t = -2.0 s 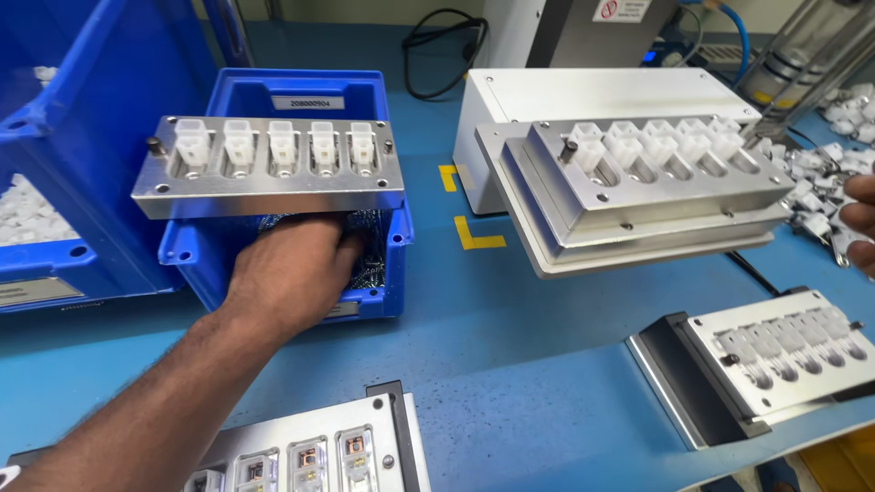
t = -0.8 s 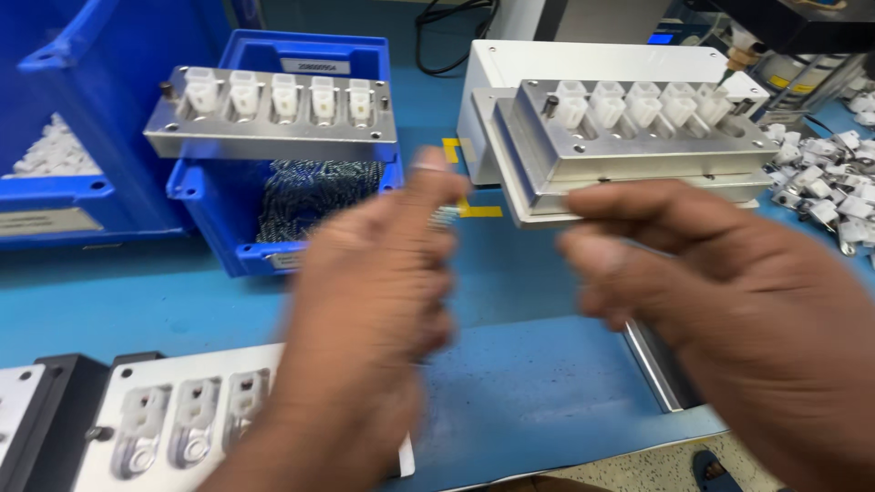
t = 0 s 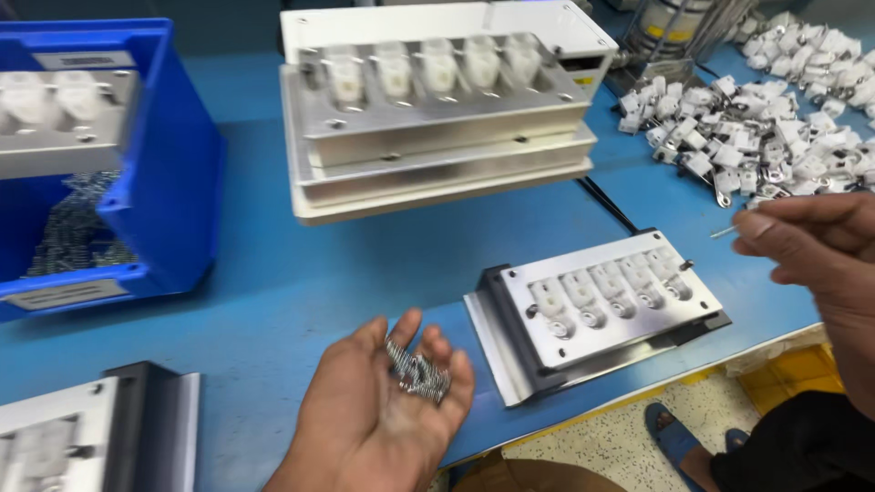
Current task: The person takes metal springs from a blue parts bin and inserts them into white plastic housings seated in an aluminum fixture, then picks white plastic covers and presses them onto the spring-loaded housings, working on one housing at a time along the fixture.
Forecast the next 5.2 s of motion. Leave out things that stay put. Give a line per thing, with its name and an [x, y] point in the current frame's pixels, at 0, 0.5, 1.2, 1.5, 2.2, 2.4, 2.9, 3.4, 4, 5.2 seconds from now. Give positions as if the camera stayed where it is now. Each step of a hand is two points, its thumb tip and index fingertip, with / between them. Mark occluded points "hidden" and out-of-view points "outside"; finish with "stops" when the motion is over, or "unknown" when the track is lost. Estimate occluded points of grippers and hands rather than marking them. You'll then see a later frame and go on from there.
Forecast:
bunch of metal springs: [417, 372] [488, 341] [627, 286] [636, 303] [556, 329] [551, 321] [605, 306] [606, 290] [581, 254] [543, 288]
small metal spring: [723, 231] [657, 243] [646, 246] [646, 246] hidden hidden hidden hidden hidden hidden
small metal spring: hidden hidden hidden [632, 279] [614, 253] [614, 253] hidden hidden hidden hidden
small metal spring: hidden hidden hidden hidden hidden hidden [587, 259] [598, 237] [588, 233] [592, 259]
left hand: [379, 310]/[415, 313] [476, 284]/[483, 298] [653, 300]/[652, 297] [660, 316]/[658, 326] [548, 276]/[574, 283] [542, 285]/[578, 298] [593, 272]/[612, 295] [589, 250]/[609, 301] [607, 244]/[595, 279] [567, 287]/[581, 325]
right hand: [748, 214]/[766, 208] [669, 247]/[668, 237] [653, 290]/[638, 284] [649, 283]/[638, 269] [641, 261]/[634, 255] [640, 267]/[637, 257] [622, 265]/[607, 264] [622, 243]/[611, 234] [625, 225]/[603, 232] [617, 271]/[610, 254]

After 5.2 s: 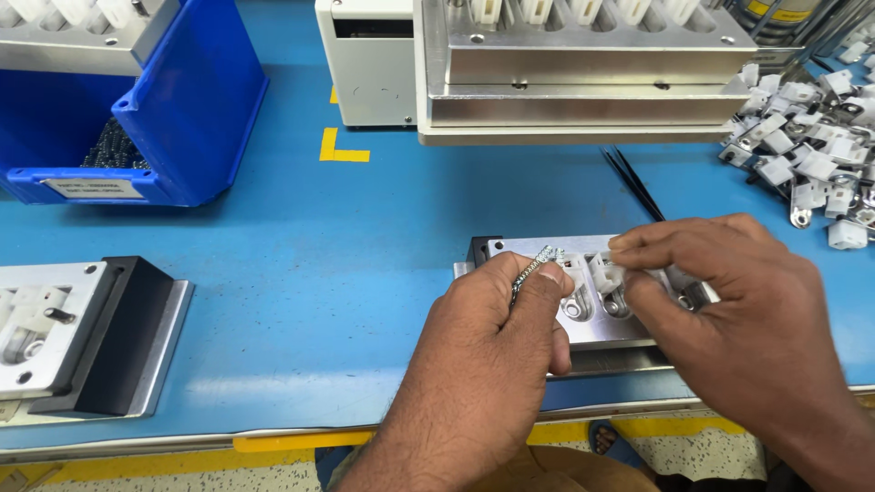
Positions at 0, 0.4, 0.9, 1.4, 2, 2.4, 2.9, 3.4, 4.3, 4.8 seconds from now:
bunch of metal springs: [530, 272] [548, 289] [505, 319] [548, 287] [453, 329] [458, 330] [477, 333] [459, 328] [414, 296] [384, 288]
small metal spring: hidden hidden hidden hidden hidden hidden [502, 276] [504, 240] [523, 66] outside
left hand: [555, 275]/[566, 323] [570, 287]/[582, 343] [491, 284]/[536, 308] [551, 304]/[560, 334] [455, 273]/[493, 277] [459, 265]/[499, 278] [483, 250]/[526, 259] [475, 239]/[505, 251] [435, 197]/[458, 209] [403, 202]/[429, 210]
right hand: [634, 277]/[630, 257] [614, 273]/[603, 267] [609, 266]/[604, 248] [605, 272]/[594, 255] [575, 264]/[566, 255] [561, 269]/[548, 257] [538, 265]/[536, 266] [558, 237]/[558, 201] outside outside

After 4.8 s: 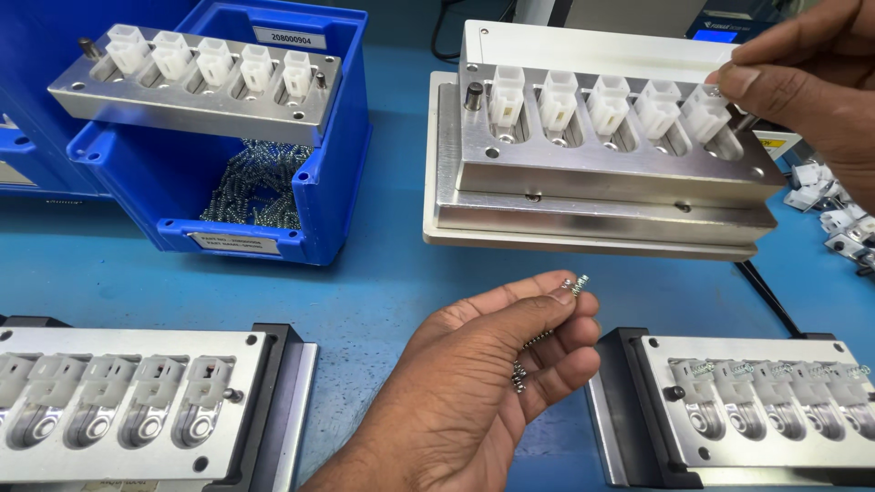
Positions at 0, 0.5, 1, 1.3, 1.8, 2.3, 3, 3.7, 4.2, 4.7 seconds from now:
bunch of metal springs: [521, 369] [555, 372] [553, 341] [552, 332] [584, 388] [593, 319] [555, 335] [584, 283] [560, 312] hidden
small metal spring: hidden [625, 258] [649, 275] [632, 260] [647, 289] [684, 230] [669, 83] [674, 80] [674, 80] hidden
small metal spring: hidden hidden hidden hidden [624, 264] [716, 209] [596, 209] [619, 176] [699, 54] [644, 75]
left hand: [558, 289]/[560, 287] [606, 274]/[606, 262] [657, 294]/[622, 270] [638, 283]/[646, 292] [622, 279]/[651, 298] [683, 250]/[704, 245] [585, 229]/[619, 251] [600, 207]/[633, 229] [578, 211]/[636, 255] [526, 206]/[577, 255]
right hand: [744, 78]/[749, 67] [682, 225]/[686, 198] [665, 262]/[658, 263] [659, 259]/[647, 256] [679, 279]/[676, 261] [738, 192]/[719, 195] [693, 67]/[705, 56] [707, 127]/[696, 80] [713, 82]/[699, 80] [669, 79]/[663, 69]

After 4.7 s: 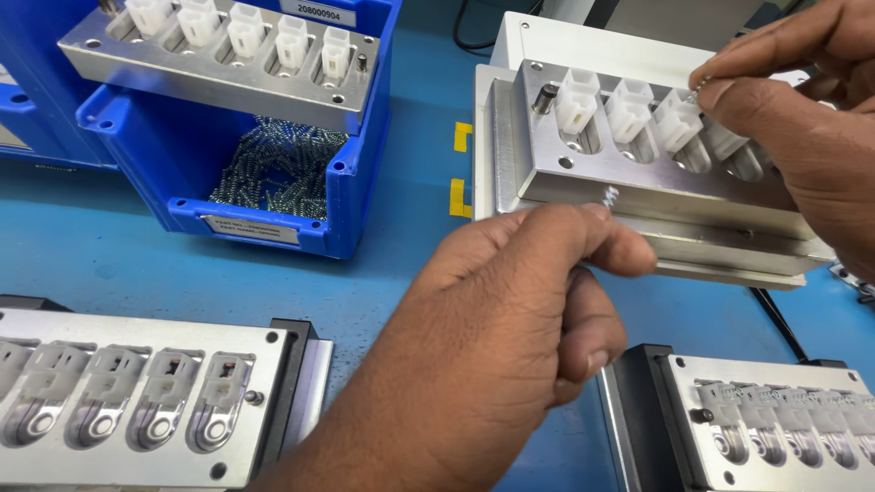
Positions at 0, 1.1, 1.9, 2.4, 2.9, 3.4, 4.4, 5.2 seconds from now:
bunch of metal springs: hidden [373, 243] [526, 207] [413, 256] [421, 178] [454, 163] [315, 311] [152, 302]
small metal spring: [610, 198] [656, 75] hidden hidden hidden hidden hidden hidden
small metal spring: hidden [392, 212] [558, 107] [598, 67] [587, 73] hidden hidden hidden
left hand: [588, 223]/[631, 276] [371, 189]/[389, 160] [507, 110]/[503, 58] [403, 189]/[414, 187] [405, 135]/[374, 119] [467, 184]/[429, 99] [313, 327]/[356, 283] [114, 308]/[209, 309]
right hand: [722, 98]/[716, 87] [679, 83]/[678, 57] [564, 112]/[567, 81] [621, 66]/[611, 67] [626, 69]/[592, 77] [527, 152]/[529, 105] [379, 305]/[382, 287] [376, 384]/[403, 372]

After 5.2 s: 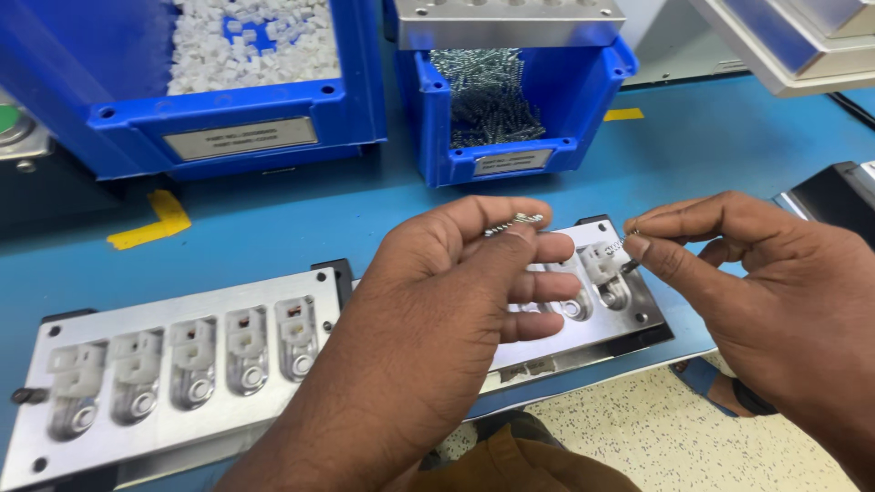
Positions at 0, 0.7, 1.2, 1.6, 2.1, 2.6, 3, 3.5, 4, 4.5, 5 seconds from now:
bunch of metal springs: [513, 225] [548, 231] [551, 261] [554, 284] hidden hidden hidden hidden hidden hidden hidden
small metal spring: [617, 247] hidden hidden hidden hidden hidden hidden hidden [600, 264] stops
small metal spring: hidden [573, 228] [589, 259] [566, 291] [585, 257] [573, 251] [564, 262] stops
small metal spring: hidden hidden hidden hidden hidden hidden hidden [555, 271] [533, 259] [528, 264] [528, 264]
left hand: [527, 225]/[536, 226] [553, 242]/[565, 238] [568, 257]/[575, 234] [538, 259]/[562, 256] [572, 268]/[580, 289] [570, 290]/[570, 337] [571, 297]/[566, 346] [543, 263]/[578, 313] [562, 305]/[560, 319] [560, 312]/[564, 335] [544, 304]/[550, 328]
right hand: [644, 261]/[651, 248] [624, 237]/[605, 215] [632, 237]/[615, 231] [611, 276]/[608, 257] [624, 257]/[613, 244] [604, 241]/[610, 232] [588, 255]/[589, 238] [594, 281]/[587, 258] [558, 263]/[555, 246] [526, 117]/[522, 104] [497, 118]/[488, 93]

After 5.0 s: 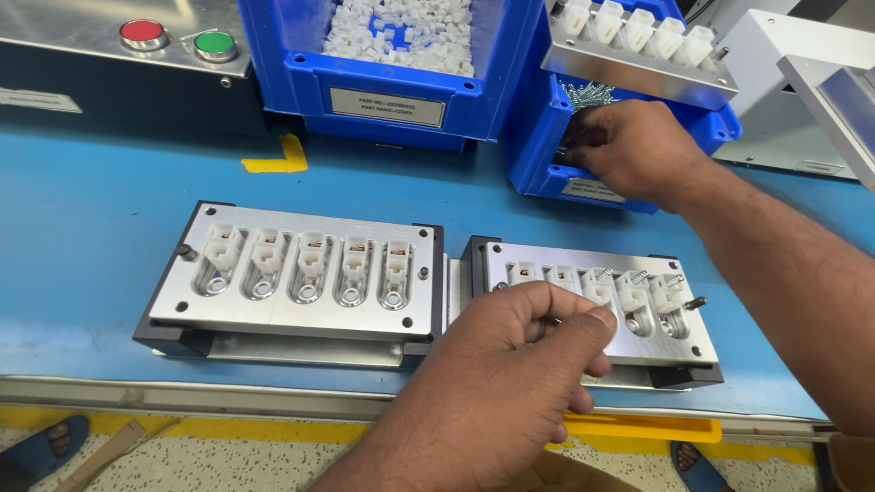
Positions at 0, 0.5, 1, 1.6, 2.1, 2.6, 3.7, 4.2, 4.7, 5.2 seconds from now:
bunch of metal springs: hidden [583, 132] [535, 196] [543, 268] [531, 277] [530, 272] [505, 263] [526, 219] [508, 178] [480, 302]
small metal spring: hidden hidden hidden hidden [578, 241] [593, 230] [646, 165] [642, 202] [639, 235] [565, 273]
left hand: [607, 317]/[598, 348] [609, 272]/[608, 305] [495, 179]/[534, 192] [548, 206]/[581, 222] [594, 252]/[596, 288] [582, 252]/[588, 278] [514, 194]/[537, 224] [585, 215]/[602, 237] [562, 161]/[580, 193] [510, 221]/[521, 247]
right hand: [577, 160]/[573, 137] [587, 140]/[583, 117] [569, 229]/[563, 201] [580, 202]/[574, 190] [607, 221]/[597, 221] [620, 217]/[606, 225] [662, 180]/[627, 164] [605, 225]/[597, 198] [666, 223]/[659, 217] [588, 279]/[588, 267]

